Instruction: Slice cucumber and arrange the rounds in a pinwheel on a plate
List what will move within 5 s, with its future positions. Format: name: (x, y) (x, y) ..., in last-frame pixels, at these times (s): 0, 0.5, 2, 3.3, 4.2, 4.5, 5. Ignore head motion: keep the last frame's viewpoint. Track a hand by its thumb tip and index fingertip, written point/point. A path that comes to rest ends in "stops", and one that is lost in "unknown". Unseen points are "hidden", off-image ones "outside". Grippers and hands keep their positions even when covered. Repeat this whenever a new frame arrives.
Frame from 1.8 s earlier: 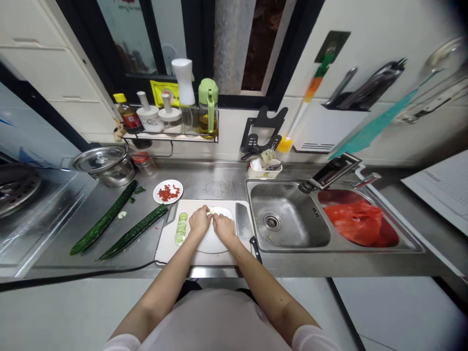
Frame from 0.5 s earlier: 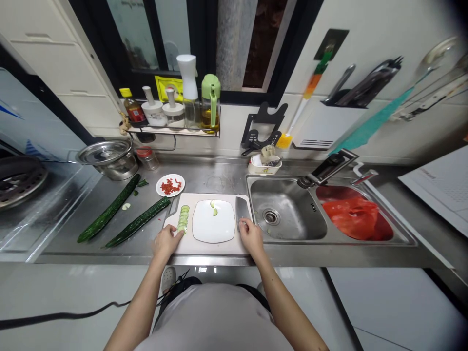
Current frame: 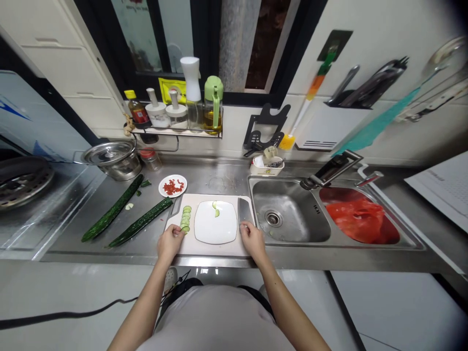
thin cucumber slice: (184, 230) (204, 217) (209, 209) (215, 211) (214, 207) stops
left hand: (184, 230)/(180, 231) (203, 217)/(198, 215) (212, 211)/(205, 203) (214, 213)/(210, 210) (209, 210)/(209, 205) stops
right hand: (243, 225)/(240, 224) (218, 215)/(215, 211) (215, 214)/(214, 216) (221, 210)/(221, 211) (221, 205)/(218, 206) stops

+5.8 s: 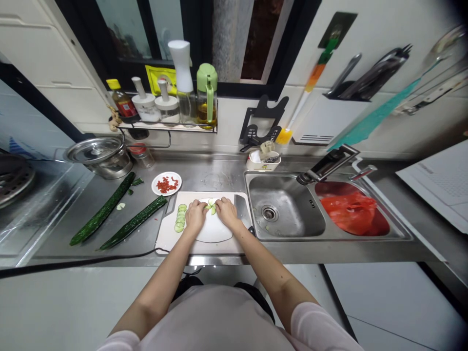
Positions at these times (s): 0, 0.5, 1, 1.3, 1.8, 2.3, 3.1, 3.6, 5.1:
thin cucumber slice: hidden hidden hidden hidden hidden (180, 226) (180, 226) (201, 223) (221, 218)
left hand: (207, 208)/(207, 205) (207, 207)/(207, 206) (207, 207)/(207, 204) (204, 208)/(204, 206) (191, 220)/(192, 217) (178, 227)/(176, 223) (178, 227)/(176, 227) (200, 221)/(196, 221) (221, 215)/(217, 217)
right hand: (217, 205)/(216, 206) (217, 205)/(216, 205) (218, 205)/(217, 204) (223, 206)/(221, 205) (228, 220)/(225, 218) (232, 225)/(228, 224) (233, 225)/(228, 224) (220, 221)/(216, 218) (224, 216)/(222, 218)

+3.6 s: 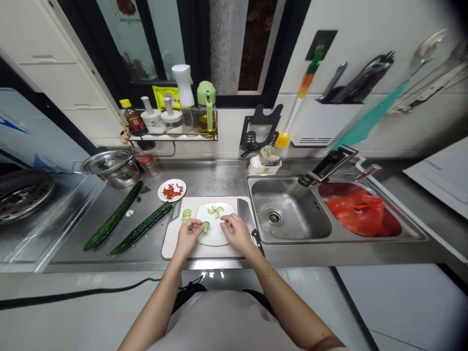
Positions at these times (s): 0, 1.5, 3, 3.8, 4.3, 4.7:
thin cucumber slice: (205, 226) (224, 220) (228, 218) stops
left hand: (204, 224)/(201, 224) (224, 217)/(220, 220) (227, 221)/(225, 222) (227, 220)/(226, 216) stops
right hand: (223, 223)/(220, 221) (227, 218)/(225, 221) (232, 222)/(231, 222) (233, 227)/(231, 225) stops

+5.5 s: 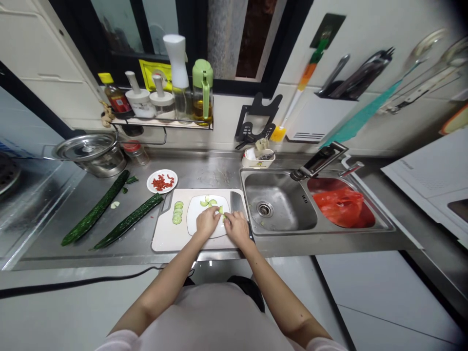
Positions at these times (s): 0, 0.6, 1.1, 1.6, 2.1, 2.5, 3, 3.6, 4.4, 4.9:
thin cucumber slice: hidden hidden (176, 220) (183, 217) (201, 215) (202, 206) (201, 202) (200, 202) (202, 204) (214, 210)
left hand: (219, 213)/(220, 210) (183, 220)/(180, 218) (176, 221)/(172, 221) (183, 215)/(178, 215) (201, 211)/(197, 210) (200, 202)/(201, 201) (203, 203)/(196, 193) (201, 206)/(193, 194) (202, 208)/(197, 198) (211, 210)/(209, 206)
right hand: (226, 219)/(224, 214) (234, 220)/(230, 217) (233, 221)/(229, 218) (226, 216)/(222, 214) (203, 209)/(201, 211) (207, 204)/(204, 206) (206, 205)/(205, 208) (206, 207)/(205, 211) (207, 209)/(207, 212) (218, 208)/(218, 210)

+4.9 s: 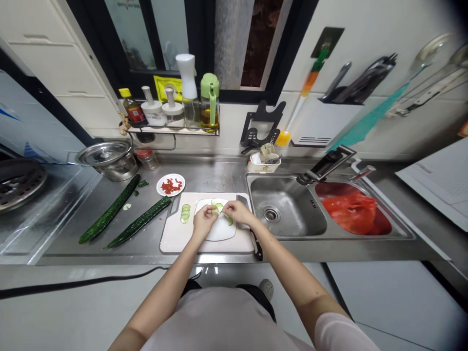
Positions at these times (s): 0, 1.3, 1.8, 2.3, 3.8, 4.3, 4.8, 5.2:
thin cucumber slice: (220, 213) (230, 216) stops
thin cucumber slice: (184, 220) (184, 220) (184, 220) (184, 220) (185, 216) (201, 219) (207, 220) (212, 205)
left hand: (217, 213)/(215, 208) (225, 216)/(225, 215) (226, 215)/(225, 216) (226, 215)/(226, 215) (184, 217)/(182, 217) (200, 214)/(198, 212) (209, 217)/(206, 212) (209, 205)/(211, 216)
right hand: (224, 211)/(224, 213) (235, 210)/(234, 209) (237, 215)/(237, 216) (238, 214)/(237, 215) (237, 229)/(235, 231) (217, 221)/(216, 214) (211, 216)/(210, 219) (216, 210)/(212, 211)

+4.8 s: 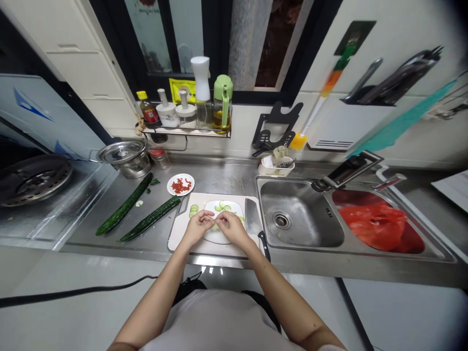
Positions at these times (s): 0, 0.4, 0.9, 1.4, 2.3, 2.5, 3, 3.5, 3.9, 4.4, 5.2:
thin cucumber slice: (214, 223) (219, 209) (221, 209) (221, 221) (221, 234) stops
left hand: (216, 220)/(213, 215) (217, 208)/(219, 219) (223, 211)/(219, 215) (222, 217)/(218, 219) (219, 230)/(219, 228) (220, 229)/(221, 229) (219, 230)/(221, 231) (218, 231)/(220, 231) (218, 231)/(220, 232) (219, 231)/(220, 231) (194, 221)/(194, 218)
right hand: (218, 220)/(217, 222) (223, 214)/(220, 214) (226, 212)/(223, 214) (224, 219)/(222, 221) (225, 232)/(223, 234) (227, 235)/(224, 236) (227, 237)/(224, 238) (225, 237)/(223, 237) (225, 238)/(222, 238) (224, 238)/(222, 236) (230, 236)/(223, 233)

